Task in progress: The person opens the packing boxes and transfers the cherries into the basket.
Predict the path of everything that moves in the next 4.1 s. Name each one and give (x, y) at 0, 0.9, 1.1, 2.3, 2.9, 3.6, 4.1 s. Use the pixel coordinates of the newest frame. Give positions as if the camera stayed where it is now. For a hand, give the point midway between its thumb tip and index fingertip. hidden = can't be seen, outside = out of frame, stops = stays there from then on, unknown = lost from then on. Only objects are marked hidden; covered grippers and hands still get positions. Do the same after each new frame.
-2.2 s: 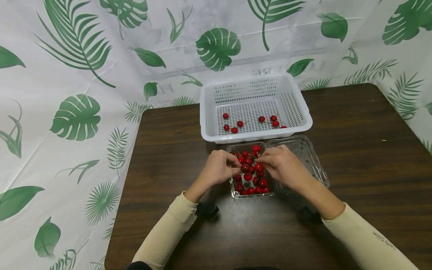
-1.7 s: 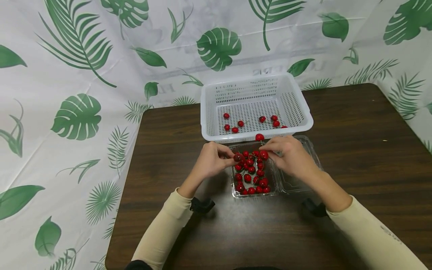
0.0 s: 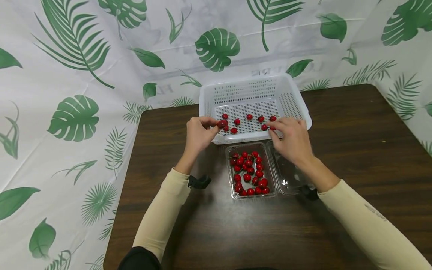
small bunch of red cherries: (222, 124) (222, 134) stops
small bunch of red cherries: hidden hidden hidden (254, 163) (251, 162) (265, 133) (272, 123)
left hand: (222, 125) (238, 142) (240, 158) (239, 164) (239, 165) (238, 169) (236, 171)
right hand: (270, 129) (251, 158) (253, 160) (258, 161) (258, 162) (269, 131) (276, 120)

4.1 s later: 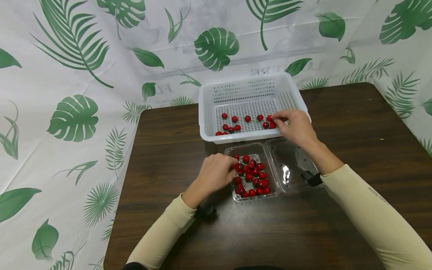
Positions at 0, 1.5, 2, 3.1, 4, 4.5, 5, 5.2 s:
small bunch of red cherries: (238, 167) (224, 124) stops
small bunch of red cherries: hidden hidden hidden hidden hidden (249, 179) (251, 172) (252, 163)
small bunch of red cherries: hidden hidden hidden hidden hidden (245, 162) (241, 160) (237, 159)
left hand: (236, 170) (224, 122) (242, 173) (245, 171) (244, 173) (245, 169) (243, 165) (241, 164)
right hand: (276, 119) (256, 181) (254, 182) (256, 180) (257, 180) (256, 180) (261, 170) (263, 162)

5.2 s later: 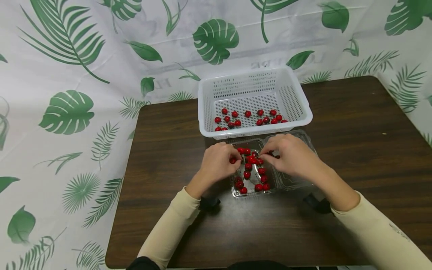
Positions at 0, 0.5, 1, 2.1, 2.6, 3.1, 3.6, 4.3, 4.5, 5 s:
small bunch of red cherries: (252, 160) (255, 131) (260, 113) (271, 115) hidden hidden hidden hidden hidden hidden
small bunch of red cherries: (237, 155) (232, 149) (229, 149) (220, 122) (221, 118) (219, 125) stops
left hand: (241, 161) (236, 155) (234, 155) (224, 126) (227, 123) (242, 150) (242, 169) (243, 164) stops
right hand: (263, 158) (267, 129) (272, 112) (271, 119) (267, 129) (258, 164) (252, 177) (257, 172) stops

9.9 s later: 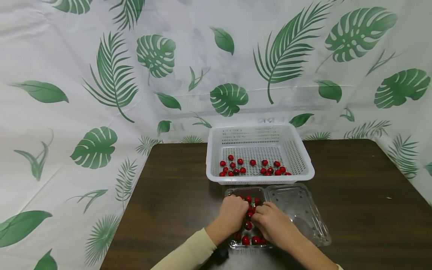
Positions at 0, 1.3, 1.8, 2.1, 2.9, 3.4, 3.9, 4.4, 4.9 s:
small bunch of red cherries: (251, 213) (260, 196) (269, 174) (272, 164) (274, 166) hidden hidden hidden hidden
small bunch of red cherries: hidden (244, 200) (237, 180) (233, 174) (228, 172) (226, 162) (226, 166) hidden hidden
left hand: (243, 212) (239, 205) (233, 190) (231, 184) (227, 181) (226, 170) (229, 165) (231, 179) (231, 213)
right hand: (256, 222) (260, 202) (274, 180) (275, 169) (273, 170) (267, 182) (259, 213) (256, 207) (252, 203)

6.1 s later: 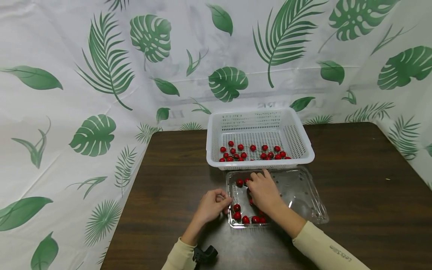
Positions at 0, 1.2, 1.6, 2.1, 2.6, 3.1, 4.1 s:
small bunch of red cherries: (246, 182) (245, 184) (243, 184) (242, 183) (243, 171) (256, 145) (260, 152)
right hand: (253, 190) (254, 191) (252, 193) (253, 194) (252, 180) (263, 155) (261, 148)

